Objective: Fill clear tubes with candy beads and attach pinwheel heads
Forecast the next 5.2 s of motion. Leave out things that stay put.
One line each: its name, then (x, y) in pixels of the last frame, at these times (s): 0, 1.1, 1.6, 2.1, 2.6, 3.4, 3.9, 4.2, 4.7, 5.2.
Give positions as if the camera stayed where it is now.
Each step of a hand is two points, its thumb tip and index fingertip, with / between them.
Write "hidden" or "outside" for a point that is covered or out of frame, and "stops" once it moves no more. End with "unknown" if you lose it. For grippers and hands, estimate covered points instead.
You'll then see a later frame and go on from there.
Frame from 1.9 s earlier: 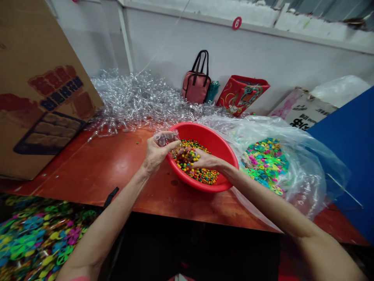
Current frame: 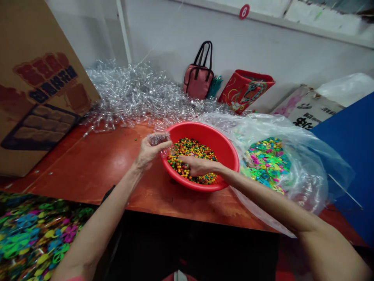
bunch of clear plastic tubes: (160, 140) (178, 124) (162, 128) (155, 134) (154, 133) (159, 135) (148, 146) (149, 144) (150, 145) (165, 137)
left hand: (173, 144)/(169, 137) (189, 127)/(186, 124) (174, 129)/(171, 126) (167, 136)/(165, 133) (165, 133)/(162, 130) (172, 132)/(167, 130) (160, 143)/(155, 140) (161, 143)/(157, 140) (162, 143)/(156, 141) (177, 134)/(173, 133)
right hand: (185, 174)/(174, 168) (194, 151)/(185, 141) (174, 146)/(177, 142) (174, 142)/(180, 138) (177, 150)/(183, 147) (190, 159)/(189, 156) (182, 165)/(174, 161) (184, 163)/(182, 164) (180, 163)/(178, 167) (193, 165)/(187, 162)

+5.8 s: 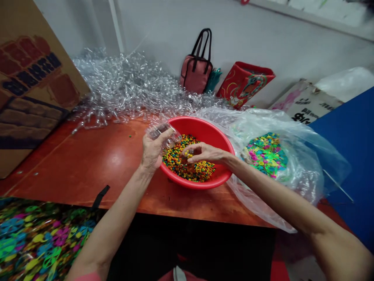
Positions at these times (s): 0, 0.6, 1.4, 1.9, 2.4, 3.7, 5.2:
left hand: (175, 129)/(169, 126) (174, 130)/(169, 128) (173, 130)/(168, 127) (172, 131)/(166, 127) (177, 135)/(172, 129) (186, 136)/(179, 128) (177, 128)/(168, 126)
right hand: (188, 162)/(181, 157) (195, 136)/(191, 133) (188, 148)/(184, 148) (180, 164)/(180, 161) (181, 141)/(179, 137) (194, 149)/(193, 150) (178, 152)/(177, 155)

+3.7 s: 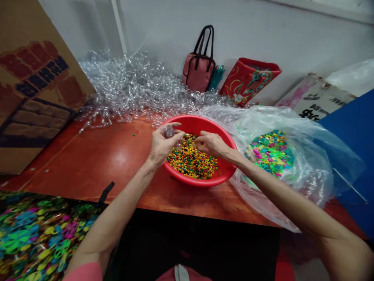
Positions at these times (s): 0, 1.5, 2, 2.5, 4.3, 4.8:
bunch of clear plastic tubes: (169, 132) (162, 131) stops
left hand: (187, 134)/(181, 126) (178, 126)/(170, 124) stops
right hand: (196, 147)/(195, 149) (180, 151)/(179, 154) (186, 163)/(181, 161) unknown

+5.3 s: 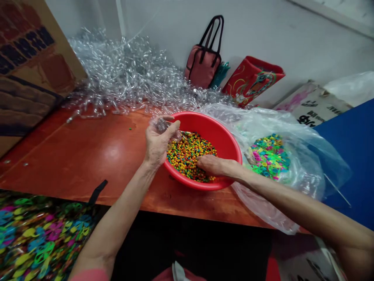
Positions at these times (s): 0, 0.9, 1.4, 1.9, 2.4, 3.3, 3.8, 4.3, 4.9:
single clear tube with candy beads: hidden hidden hidden hidden hidden (187, 138) (184, 139) (199, 132) (197, 130)
left hand: (182, 121)/(173, 120) (182, 120)/(172, 119) (181, 120)/(171, 119) (179, 119)/(170, 119) (177, 119)/(169, 119) (186, 128)/(175, 116) (181, 123)/(165, 115) (185, 126)/(170, 113) (183, 126)/(169, 116)
right hand: (201, 164)/(201, 170) (196, 149)/(192, 145) (181, 158)/(176, 159) (192, 148)/(190, 145) (174, 157)/(166, 156) (189, 147)/(188, 147) (186, 146)/(186, 142) (199, 134)/(199, 131) (181, 165)/(181, 165)

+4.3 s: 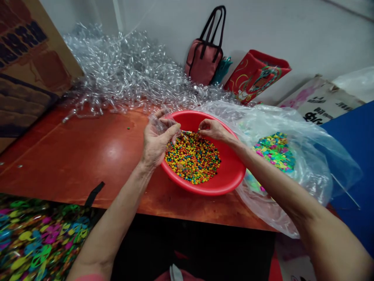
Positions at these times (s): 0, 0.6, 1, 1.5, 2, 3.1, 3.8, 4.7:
bunch of clear plastic tubes: (165, 126) (163, 125) (163, 126) (164, 126) (165, 126) (165, 125) (166, 127) (188, 125)
left hand: (183, 126)/(168, 112) (182, 126)/(167, 115) (181, 125)/(167, 114) (182, 126)/(173, 116) (180, 126)/(173, 115) (179, 125)/(171, 114) (179, 126)/(170, 111) (202, 133)/(198, 127)
right hand: (199, 134)/(199, 130) (180, 167)/(180, 166) (188, 159)/(187, 161) (184, 161)/(186, 168) (191, 162)/(190, 161) (194, 156)/(192, 155) (198, 135)/(199, 132) (216, 151)/(210, 148)

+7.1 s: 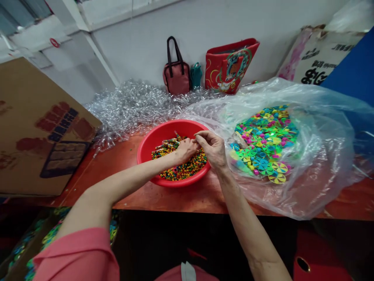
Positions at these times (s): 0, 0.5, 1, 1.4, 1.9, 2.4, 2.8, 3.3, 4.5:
bunch of clear plastic tubes: hidden (189, 153) (190, 157) (158, 146) (166, 149) (164, 149) stops
right hand: (195, 136)/(194, 136) (195, 136)/(194, 135) (191, 144)/(187, 144) (187, 178)/(190, 174) (167, 146)/(173, 146) (165, 144)/(167, 146) (180, 147)/(178, 148) (179, 170)/(181, 170) (176, 137)/(177, 140)

